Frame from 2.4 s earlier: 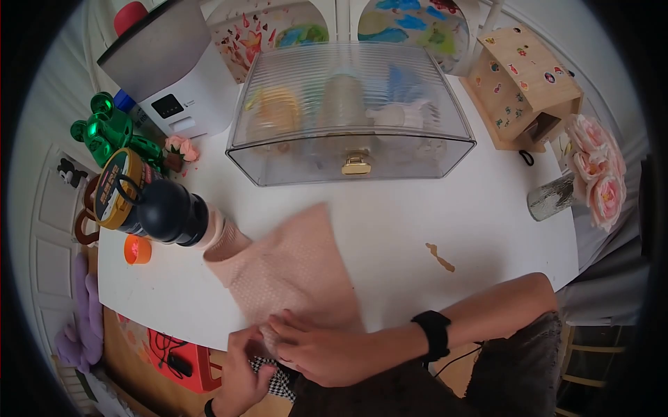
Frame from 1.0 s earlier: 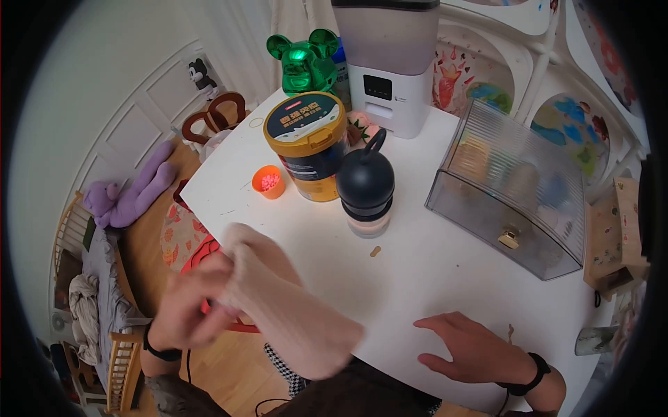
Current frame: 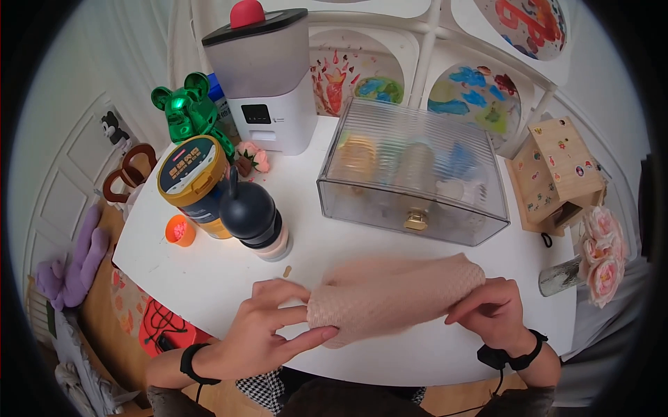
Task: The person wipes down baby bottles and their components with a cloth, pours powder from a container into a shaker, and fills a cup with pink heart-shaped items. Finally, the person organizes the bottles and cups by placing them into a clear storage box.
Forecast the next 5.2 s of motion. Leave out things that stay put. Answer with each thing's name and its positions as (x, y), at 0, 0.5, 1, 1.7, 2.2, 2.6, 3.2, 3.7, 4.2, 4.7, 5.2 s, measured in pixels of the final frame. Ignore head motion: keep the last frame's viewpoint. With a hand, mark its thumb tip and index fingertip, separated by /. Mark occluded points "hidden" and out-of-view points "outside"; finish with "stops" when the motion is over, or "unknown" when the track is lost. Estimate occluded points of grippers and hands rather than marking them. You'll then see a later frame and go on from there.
pink cloth: (395, 296) (372, 307) (362, 302) (371, 315) (371, 315) (367, 320) (360, 295) (360, 301) (422, 310) (423, 320) (384, 313)
left hand: (331, 343)/(324, 324) (334, 325)/(337, 294) (340, 343)/(331, 286) (326, 327)/(303, 283) (333, 337)/(347, 305) (314, 344)/(344, 312) (313, 282)/(305, 269) (317, 304)/(303, 259) (359, 331)/(369, 285) (326, 344)/(338, 289) (264, 362)/(266, 353)
right hand: (454, 319)/(446, 318) (442, 299)/(457, 283) (407, 302)/(395, 287) (439, 276)/(440, 269) (422, 308)/(418, 270) (403, 349)/(394, 321) (418, 278)/(432, 262) (402, 294)/(411, 273) (448, 302)/(460, 280) (512, 287)/(526, 267) (509, 336)/(521, 321)

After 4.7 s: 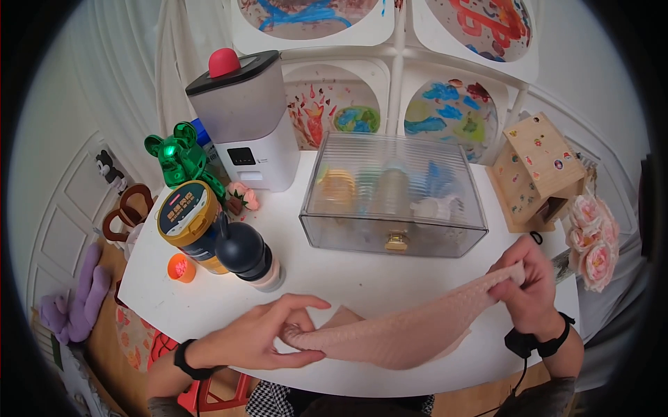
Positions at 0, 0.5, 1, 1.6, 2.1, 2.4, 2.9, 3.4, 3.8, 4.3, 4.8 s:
pink cloth: (402, 332) (362, 327) (367, 340) (370, 327) (367, 329) (371, 348) stops
left hand: (316, 359)/(321, 310) (260, 374)/(260, 366) (303, 389)/(314, 372) (334, 351)/(355, 315) (327, 359)/(350, 323) (327, 376)/(354, 342) (327, 365)/(345, 333) (341, 254)/(368, 210) (345, 257)/(369, 212) (372, 229)/(390, 212) (361, 236)/(395, 214)
right hand: (484, 292)/(496, 271) (488, 338)/(498, 322) (448, 369)/(449, 357) (416, 342)/(411, 299) (413, 361)/(407, 310) (424, 382)/(412, 331) (423, 341)/(408, 293) (402, 279)/(396, 240) (413, 288)/(402, 251) (409, 264)/(401, 251) (411, 271)/(397, 258)

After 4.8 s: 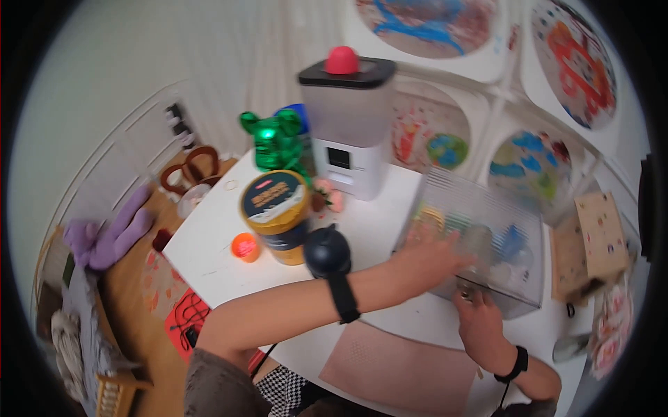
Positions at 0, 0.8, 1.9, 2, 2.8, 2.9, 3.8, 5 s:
clear storage box drawer with gold handle: (475, 266) (478, 265) (473, 287) (473, 283) (476, 270) (473, 274) (460, 279) (460, 279)
clear baby bottle with white handles: hidden hidden (509, 293) (509, 293) (509, 293) (509, 293) (509, 293) (504, 329)
white bottle lid with straw: hidden hidden (533, 292) (533, 292) (533, 292) (533, 292) (533, 292) (564, 333)
left hand: (438, 271)/(473, 260) (444, 266)/(483, 259) (442, 273)/(479, 266) (441, 266)/(477, 257) (437, 247)/(461, 231) (436, 247)/(462, 231) (433, 309)/(456, 264) (461, 377)/(483, 284)
right hand: (466, 313)/(459, 298) (458, 309)/(461, 301) (441, 345)/(446, 335) (446, 333)/(450, 325) (458, 319)/(461, 314) (456, 323)/(459, 319) (517, 317)/(547, 283) (536, 351)/(565, 305)

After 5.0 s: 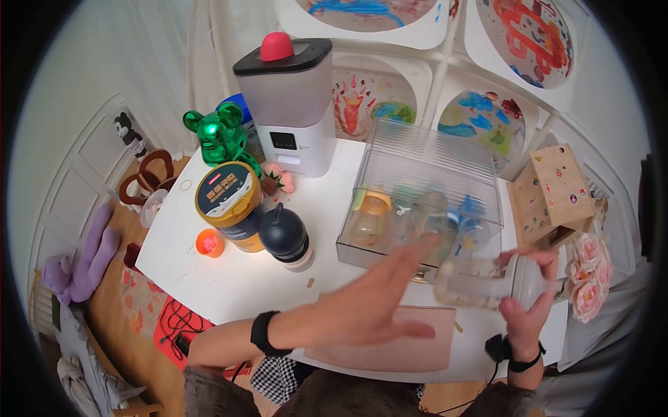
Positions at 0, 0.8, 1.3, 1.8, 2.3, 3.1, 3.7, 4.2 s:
clear baby bottle with white handles: (472, 283) (401, 325) (402, 332) (375, 331) (361, 336) (296, 331) (265, 297) (245, 296)
white bottle lid with straw: (528, 283) (439, 313) (435, 317) (413, 321) (415, 335) (424, 338) stops
left hand: (432, 334)/(435, 243) (376, 355)/(379, 324) (374, 368)/(384, 345) (355, 353)/(365, 309) (347, 361)/(356, 320) (291, 354)/(292, 316) (269, 319)/(256, 287) (257, 307)/(238, 276)
right hand: (502, 302)/(526, 255) (421, 324)/(437, 302) (420, 328)/(435, 308) (410, 357)/(410, 302) (409, 357)/(409, 317) (416, 355)/(428, 324) (419, 351)/(426, 318) (422, 352)/(426, 320)

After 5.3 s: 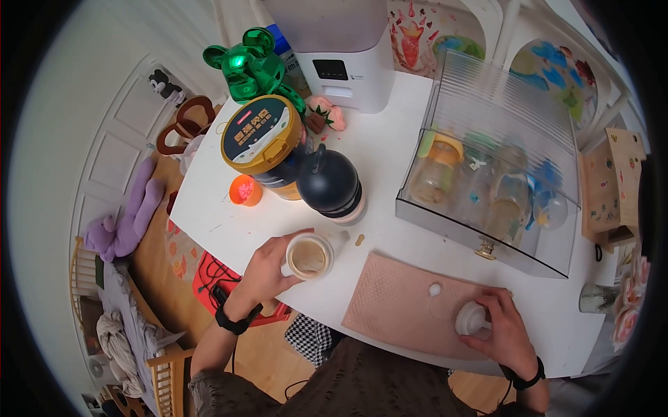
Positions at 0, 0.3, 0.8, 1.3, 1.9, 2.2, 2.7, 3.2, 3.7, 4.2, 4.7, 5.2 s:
pink cloth: (421, 309) (421, 309) (421, 309) (421, 309) (467, 321) (449, 321) (468, 294) (470, 300) (457, 304) (467, 297) (464, 296) (449, 301)
clear baby bottle with white handles: (312, 254) (306, 241) stops
white bottle lid with straw: (473, 319) (474, 320) (457, 329) (461, 327) (431, 322) (436, 319) (445, 312) (455, 305) (453, 303) (451, 301) (454, 304) (430, 299)
left hand: (313, 277)/(309, 239) (312, 276)/(298, 222) (408, 366)/(442, 313) (441, 348)/(467, 310) (426, 346)/(438, 301) (444, 339)/(460, 300) (447, 338)/(458, 289) (453, 335)/(459, 258) (444, 328)/(455, 254) (433, 330)/(441, 261) (445, 335)/(463, 269) (446, 329)/(433, 259)
right hand: (465, 340)/(480, 303) (466, 342)/(482, 304) (447, 350)/(468, 309) (453, 353)/(470, 306) (503, 341)/(503, 313) (450, 359)/(451, 319) (493, 298)/(492, 277) (473, 310)/(470, 287) (460, 315)/(467, 280) (458, 321)/(465, 274) (466, 313)/(467, 266) (458, 325)/(456, 292)

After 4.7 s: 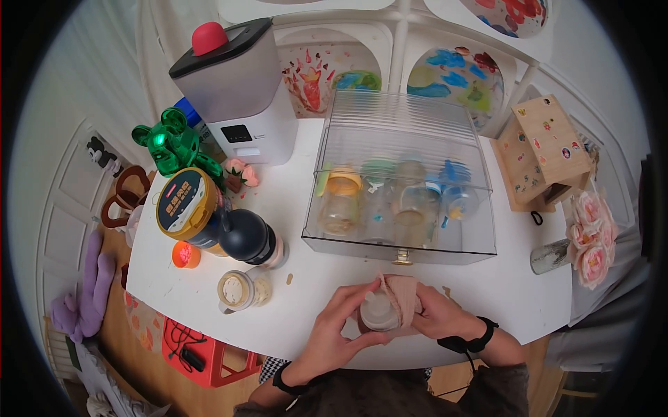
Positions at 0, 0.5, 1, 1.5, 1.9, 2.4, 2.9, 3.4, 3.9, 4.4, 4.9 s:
pink cloth: (401, 302) (388, 310) (416, 298) (387, 304) (371, 302) (388, 302) (398, 303) stops
white bottle lid with straw: (379, 311) (344, 311) (319, 307) (350, 324) (327, 313) (327, 306) (411, 316) (529, 301) (516, 221) (489, 226) (488, 224)
left hand: (382, 339)/(375, 279) (370, 332)/(337, 278) (346, 326)/(305, 288) (374, 342)/(331, 281) (360, 337)/(287, 273) (356, 323)/(293, 265) (428, 343)/(405, 286) (407, 334)/(405, 313) (350, 357)/(337, 347) (215, 309)/(182, 297) (253, 312)/(217, 287)
right hand: (399, 316)/(385, 276) (395, 328)/(381, 301) (424, 311)/(418, 285) (399, 310)/(393, 279) (380, 325)/(373, 302) (413, 303)/(428, 267) (405, 350)/(431, 282) (500, 327)/(539, 271) (512, 233)/(521, 205) (486, 235)/(496, 206) (497, 244)/(510, 210)

